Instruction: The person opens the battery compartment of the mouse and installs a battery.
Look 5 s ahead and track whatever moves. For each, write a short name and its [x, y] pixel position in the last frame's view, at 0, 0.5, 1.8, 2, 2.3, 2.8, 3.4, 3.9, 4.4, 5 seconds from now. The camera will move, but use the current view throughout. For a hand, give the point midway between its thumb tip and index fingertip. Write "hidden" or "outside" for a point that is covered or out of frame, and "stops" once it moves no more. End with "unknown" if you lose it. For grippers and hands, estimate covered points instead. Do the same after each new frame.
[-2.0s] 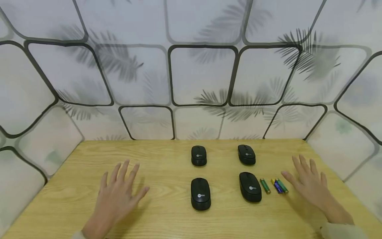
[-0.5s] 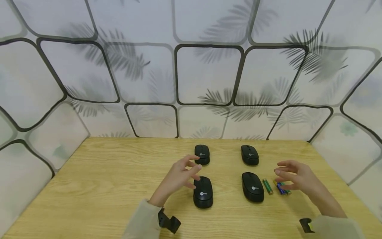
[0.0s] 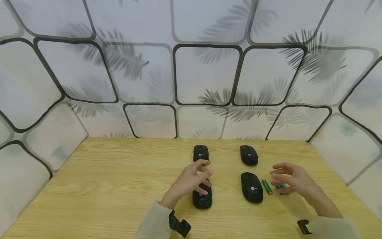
black wireless mouse: [252, 187] [252, 187] [252, 187] [252, 187] [252, 187] [252, 187] [251, 184] [250, 179] [242, 173] [232, 172]
left hand: [212, 166] [223, 170] [238, 175] [239, 175] [241, 177] [244, 178] [244, 179] [242, 174] [234, 168] [224, 166]
right hand: [273, 170] [270, 172] [263, 175] [262, 176] [261, 177] [258, 177] [258, 177] [256, 174] [249, 169] [238, 167]

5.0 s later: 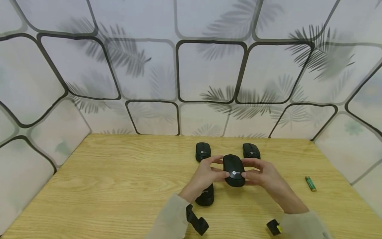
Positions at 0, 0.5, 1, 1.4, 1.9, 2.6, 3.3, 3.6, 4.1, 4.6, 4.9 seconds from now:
black wireless mouse: [234, 171] [228, 172] [221, 174] [215, 175] [215, 177] [214, 176] [213, 175] [214, 171] [215, 176] [215, 179] [215, 180]
left hand: [227, 165] [221, 165] [214, 167] [207, 169] [206, 170] [207, 168] [207, 170] [208, 171] [212, 167] [215, 169] [215, 170]
right hand: [240, 166] [234, 165] [227, 166] [221, 167] [220, 169] [220, 168] [221, 170] [217, 173] [218, 170] [218, 164] [217, 166]

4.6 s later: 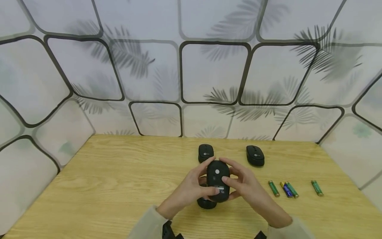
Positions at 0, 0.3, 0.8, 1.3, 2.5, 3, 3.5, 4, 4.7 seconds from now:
black battery cover: [222, 165] [223, 166] [224, 168] [225, 167] [239, 157] [246, 163] [251, 168] [254, 171] [256, 179]
right hand: [221, 166] [220, 167] [221, 169] [221, 170] [239, 158] [246, 163] [252, 168] [255, 171] [257, 176]

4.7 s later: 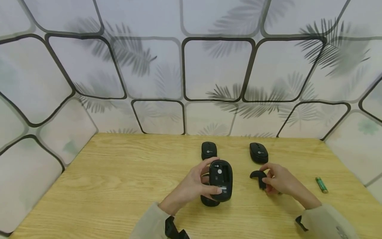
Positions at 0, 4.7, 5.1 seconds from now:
green AA battery: [322, 185] [313, 173] [304, 169]
right hand: [261, 174] [311, 169] [301, 167]

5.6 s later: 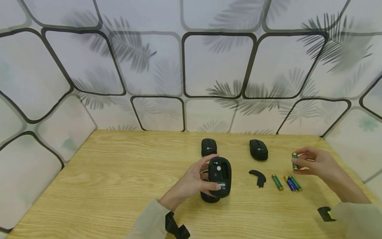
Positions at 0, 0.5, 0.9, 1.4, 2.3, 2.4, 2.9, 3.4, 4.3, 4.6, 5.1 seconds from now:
green AA battery: [295, 161] [284, 160] [275, 160] [265, 159] [251, 161] [249, 161] [241, 161] [233, 162] [224, 169] stops
right hand: [291, 157] [280, 155] [271, 155] [262, 155] [249, 156] [248, 156] [241, 156] [233, 156] [228, 158] [225, 160] [220, 163]

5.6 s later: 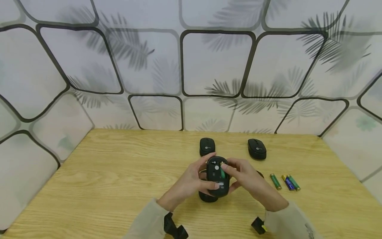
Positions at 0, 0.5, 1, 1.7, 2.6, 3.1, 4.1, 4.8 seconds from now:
black wireless mouse: [218, 177] [218, 179] [217, 178] [220, 180] [222, 178] [233, 174] [244, 179] [246, 179]
green AA battery: [223, 171] [223, 172] [222, 171] [224, 174] [226, 173] [238, 168] [248, 173] [247, 173]
left hand: [218, 167] [219, 170] [219, 169] [220, 171] [222, 170] [234, 166] [239, 173] [237, 168]
right hand: [218, 166] [218, 168] [218, 165] [219, 166] [221, 167] [232, 163] [248, 170] [250, 166]

